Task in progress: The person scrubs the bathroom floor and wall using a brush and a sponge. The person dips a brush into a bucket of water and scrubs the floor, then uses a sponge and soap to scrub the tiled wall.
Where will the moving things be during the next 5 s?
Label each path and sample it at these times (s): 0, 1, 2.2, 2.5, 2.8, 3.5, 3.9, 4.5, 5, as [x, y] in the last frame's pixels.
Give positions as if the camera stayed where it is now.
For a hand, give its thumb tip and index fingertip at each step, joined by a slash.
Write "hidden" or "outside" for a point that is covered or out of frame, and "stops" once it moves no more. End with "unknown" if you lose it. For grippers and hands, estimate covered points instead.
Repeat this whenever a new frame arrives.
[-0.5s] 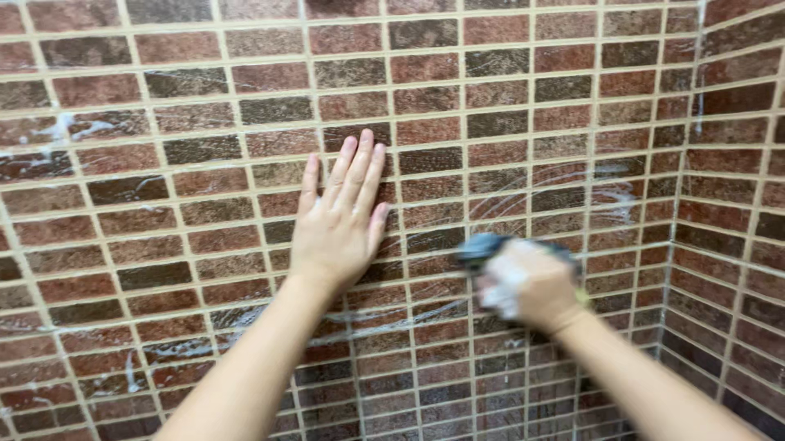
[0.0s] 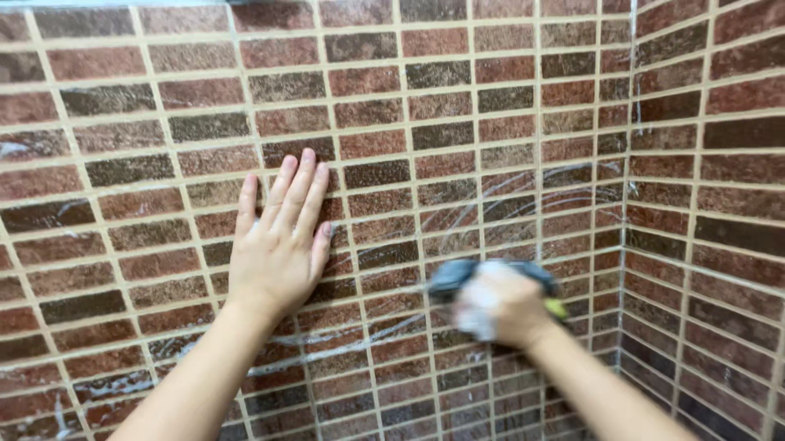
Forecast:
yellow sponge with dark scouring pad: [491, 288] [486, 249] [665, 131] [690, 192] [694, 269] outside [692, 233] [619, 185] [578, 256]
left hand: [330, 225]/[321, 164] [301, 256]/[302, 198] [496, 245]/[504, 189] [556, 244]/[572, 190] [564, 243]/[582, 189] [590, 219]/[611, 167] [579, 218]/[601, 168] [532, 244]/[549, 189] [407, 266]/[412, 208]
right hand: [472, 277]/[478, 285] [442, 254]/[456, 259] [667, 171]/[668, 156] [731, 198]/[714, 176] [764, 264]/[750, 241] outside [718, 211]/[698, 191] [642, 195]/[631, 171] [543, 272]/[557, 268]

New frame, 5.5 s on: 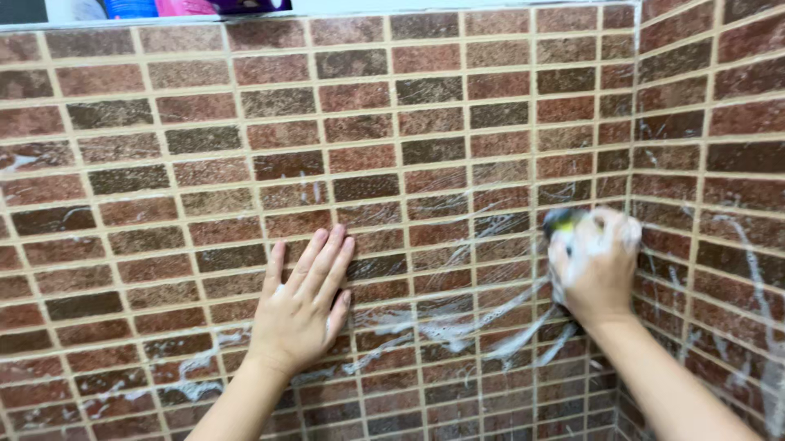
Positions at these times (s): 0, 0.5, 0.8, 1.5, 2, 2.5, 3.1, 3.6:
yellow sponge with dark scouring pad: [567, 239] [483, 211] [158, 269] [135, 266] outside outside outside outside
left hand: [353, 289]/[355, 236] [192, 302]/[185, 249] [35, 302]/[17, 248] outside outside outside outside outside
right hand: [548, 237]/[564, 237] [445, 249]/[464, 205] [168, 310]/[168, 266] [136, 281]/[134, 269] outside outside outside outside

